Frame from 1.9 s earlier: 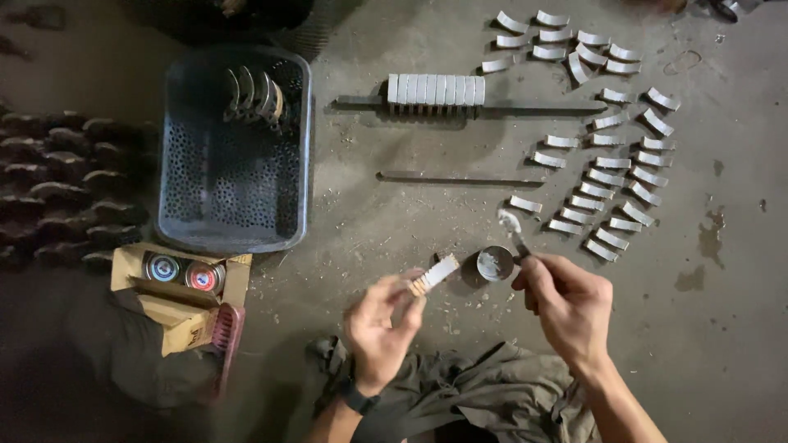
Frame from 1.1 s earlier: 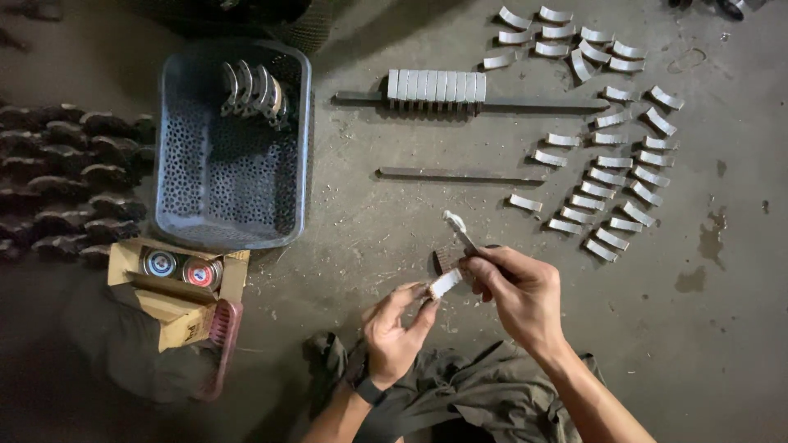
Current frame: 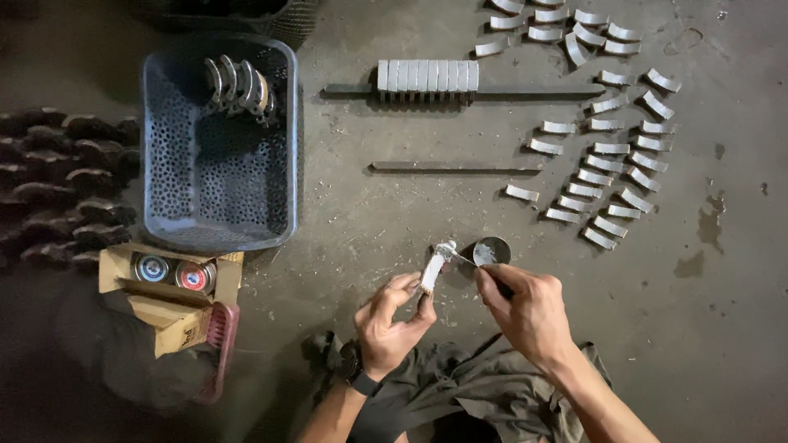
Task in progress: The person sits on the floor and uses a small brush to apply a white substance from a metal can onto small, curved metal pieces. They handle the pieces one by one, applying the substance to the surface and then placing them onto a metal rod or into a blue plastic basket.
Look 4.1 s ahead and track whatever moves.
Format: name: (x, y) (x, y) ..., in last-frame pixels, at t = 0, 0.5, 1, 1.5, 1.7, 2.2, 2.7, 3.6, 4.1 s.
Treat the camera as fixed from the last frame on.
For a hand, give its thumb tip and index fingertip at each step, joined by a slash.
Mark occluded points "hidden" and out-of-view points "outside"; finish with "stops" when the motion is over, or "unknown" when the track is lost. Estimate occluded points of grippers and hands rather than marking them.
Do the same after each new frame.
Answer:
small metal applicator brush: (470, 262) (612, 217) (625, 220) (577, 214) (543, 226) (499, 236) (460, 258) (461, 247) (500, 215)
small curved lining strip: (435, 268) (421, 251) (504, 205) stops
small curved lining strip: (437, 258) (437, 258) (437, 258) (437, 258) (422, 256) (376, 249) (419, 241) (430, 255) (426, 272)
left hand: (430, 292)/(408, 293) (409, 278)/(401, 257) (491, 206)/(491, 195) (449, 236)/(454, 226) (453, 270)/(455, 263) (380, 253)/(378, 242) (415, 275)/(390, 274) (431, 283)/(409, 283) (403, 263)/(412, 247)
right hand: (481, 276)/(481, 269) (617, 239)/(600, 238) (635, 241)/(618, 237) (592, 231)/(579, 232) (556, 238)/(547, 240) (514, 249)/(519, 231) (479, 272)/(468, 277) (475, 264)/(476, 256) (507, 242)/(497, 234)

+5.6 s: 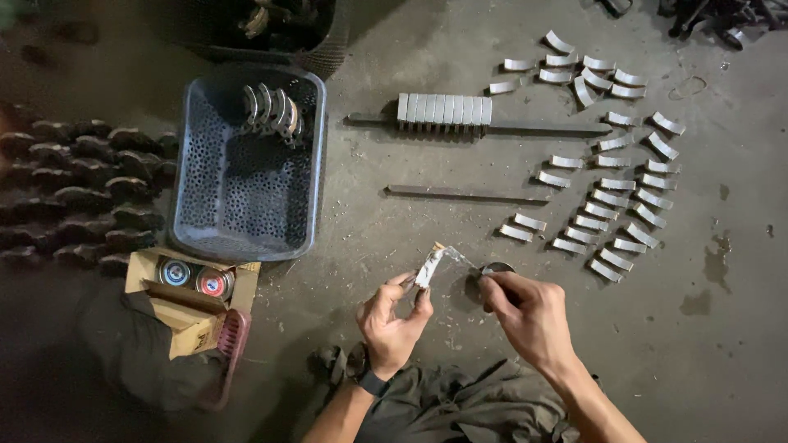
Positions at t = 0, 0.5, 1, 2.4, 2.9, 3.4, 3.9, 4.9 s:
small metal applicator brush: (468, 265) (470, 271) (629, 233) (517, 270) (555, 262) (549, 267) (532, 264) (500, 250)
small curved lining strip: (430, 266) (441, 273) (483, 252) (528, 248) stops
short square metal rod: (467, 196) (467, 196) (467, 196) (467, 196) (477, 186) (442, 189) stops
curved metal clutch shoe: (280, 110) (280, 110) (280, 110) (280, 110) (280, 110) (280, 110) (280, 110) (296, 97)
left hand: (426, 291)/(407, 289) (437, 298)/(420, 297) (469, 260)/(464, 248) (408, 278)/(393, 279) (443, 196)/(455, 175) (421, 196)/(433, 182) (423, 192)/(432, 177) (298, 128)/(296, 119)
right hand: (482, 285)/(479, 285) (480, 282)/(477, 279) (637, 256)/(617, 259) (525, 285)/(530, 277) (564, 284)/(557, 278) (553, 285)/(547, 281) (540, 284)/(533, 279) (506, 263)/(511, 247)

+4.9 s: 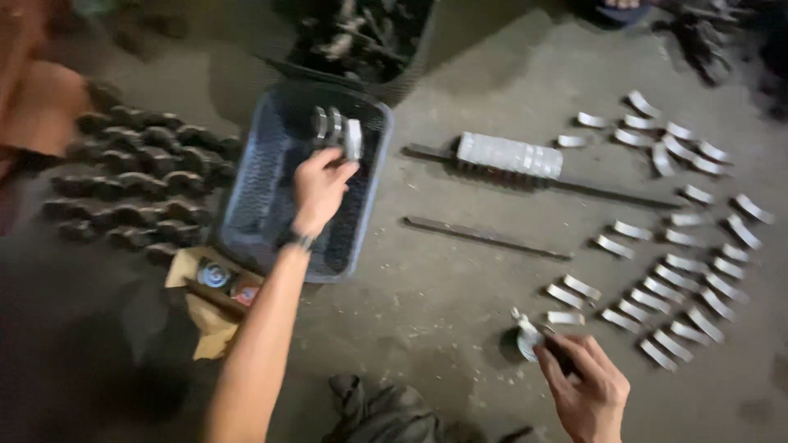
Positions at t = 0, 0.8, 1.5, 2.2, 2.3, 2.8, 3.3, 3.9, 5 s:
small metal applicator brush: (537, 332) (527, 396) (535, 407) (545, 391) (546, 387) (642, 354) (632, 356) (568, 326) (545, 337)
curved metal clutch shoe: (352, 140) (501, 362) (506, 373) (520, 408) (522, 411) (509, 304) (560, 252) (549, 247) (549, 247)
curved metal clutch shoe: (335, 126) (335, 126) (335, 126) (335, 126) (335, 126) (335, 126) (335, 126) (335, 126) (414, 304)
left hand: (349, 169)/(348, 160) (505, 409)/(497, 391) (508, 422)/(494, 394) outside/(497, 422) outside/(495, 425) (501, 333)/(502, 327) (556, 274)/(547, 273) (456, 249)/(450, 250) (414, 306)/(421, 298)
right hand: (542, 348)/(550, 332) (559, 412)/(546, 419) (557, 427)/(558, 421) (567, 405)/(565, 407) (569, 402)/(573, 421) (641, 378)/(615, 372) (639, 378)/(620, 372) (575, 346)/(565, 346) (563, 361)/(567, 344)

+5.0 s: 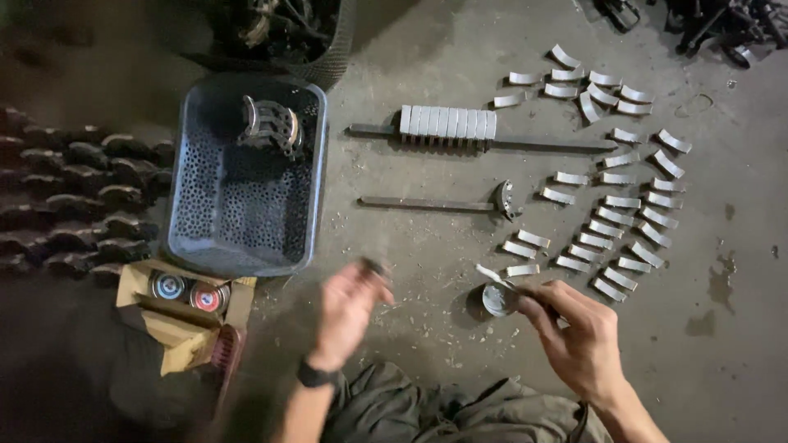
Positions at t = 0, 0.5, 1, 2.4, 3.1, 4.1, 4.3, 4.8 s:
small metal applicator brush: (505, 283) (465, 337) (477, 342) (569, 275) (511, 215) (518, 213) (524, 214) (506, 239)
curved metal clutch shoe: (373, 272) (454, 310) (440, 311) (470, 315) (496, 198) (499, 199) (499, 199) (506, 195)
left hand: (375, 276)/(381, 267) (460, 361)/(454, 340) (448, 354)/(443, 337) (459, 341)/(460, 337) (492, 218)/(488, 213) (501, 222)/(494, 212) (498, 223)/(492, 210) (421, 236)/(415, 228)
right hand: (523, 303)/(525, 286) (488, 342)/(492, 356) (509, 357)/(507, 347) (562, 301)/(553, 315) (510, 222)/(517, 223) (514, 222)/(517, 234) (517, 222)/(521, 233) (513, 257)/(512, 249)

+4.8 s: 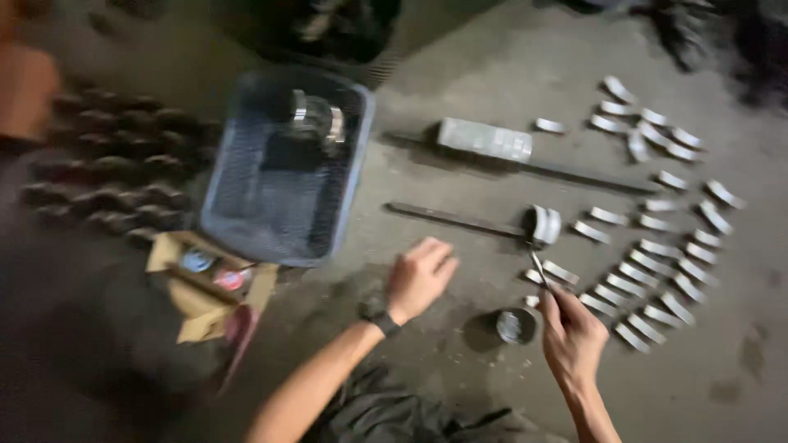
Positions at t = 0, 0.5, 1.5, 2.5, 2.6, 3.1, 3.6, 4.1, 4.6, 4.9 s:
small metal applicator brush: (542, 273) (501, 290) (509, 374) (528, 375) (529, 371) (540, 362) (661, 303) (590, 306) (603, 327) (610, 330)
small open metal can of white paste: (515, 326) (515, 326) (515, 326) (515, 326) (515, 326) (515, 326) (515, 326) (515, 326) (515, 326) (500, 320)
curved metal clutch shoe: (298, 111) (298, 104) (499, 344) (504, 362) (506, 367) (517, 386) (499, 256) (535, 226) stops
left hand: (451, 255)/(446, 246) (291, 128)/(288, 120) (500, 397)/(490, 370) (488, 402)/(487, 377) (485, 403)/(485, 377) (487, 413)/(485, 389) (486, 283)/(489, 280) (522, 245)/(519, 229) (515, 372)/(510, 300) (497, 345)/(486, 292)
right hand: (547, 294)/(546, 284) (505, 305)/(514, 291) (537, 388)/(532, 397) (554, 394)/(550, 380) (553, 385)/(549, 375) (559, 372)/(561, 394) (663, 318)/(643, 324) (594, 324)/(581, 323) (602, 347)/(606, 333) (608, 358)/(610, 345)

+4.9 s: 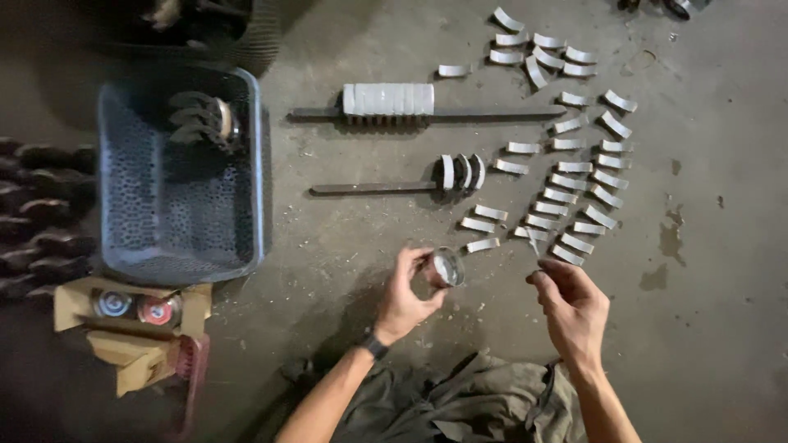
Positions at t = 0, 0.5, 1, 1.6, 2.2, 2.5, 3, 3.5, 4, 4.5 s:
small metal applicator brush: (536, 249) (443, 307) (441, 311) (449, 320) (465, 267) (459, 271) (440, 284) (480, 273) (474, 304) (466, 309)
small open metal can of white paste: (443, 268) (406, 304) (408, 311) (412, 300) (418, 286) (407, 287) stops
curved metal clutch shoe: (187, 134) (187, 134) (187, 134) (187, 134) (187, 134) (187, 134) (184, 143) (311, 252) (415, 287) (412, 299)
left hand: (445, 293)/(425, 247) (368, 274)/(411, 270) (370, 282)/(417, 276) (377, 259)/(424, 274) (424, 304)/(412, 256) (312, 246)/(299, 225) (226, 142)/(216, 151) (313, 281)/(321, 270) (431, 333)/(425, 308) (429, 346)/(423, 322)
right hand: (538, 274)/(540, 263) (488, 333)/(483, 313) (477, 341)/(457, 314) (472, 330)/(464, 330) (473, 285)/(486, 276) (464, 288)/(479, 271) (449, 294)/(462, 282) (494, 281)/(505, 261) (497, 313)/(490, 320) (496, 326)/(492, 320)

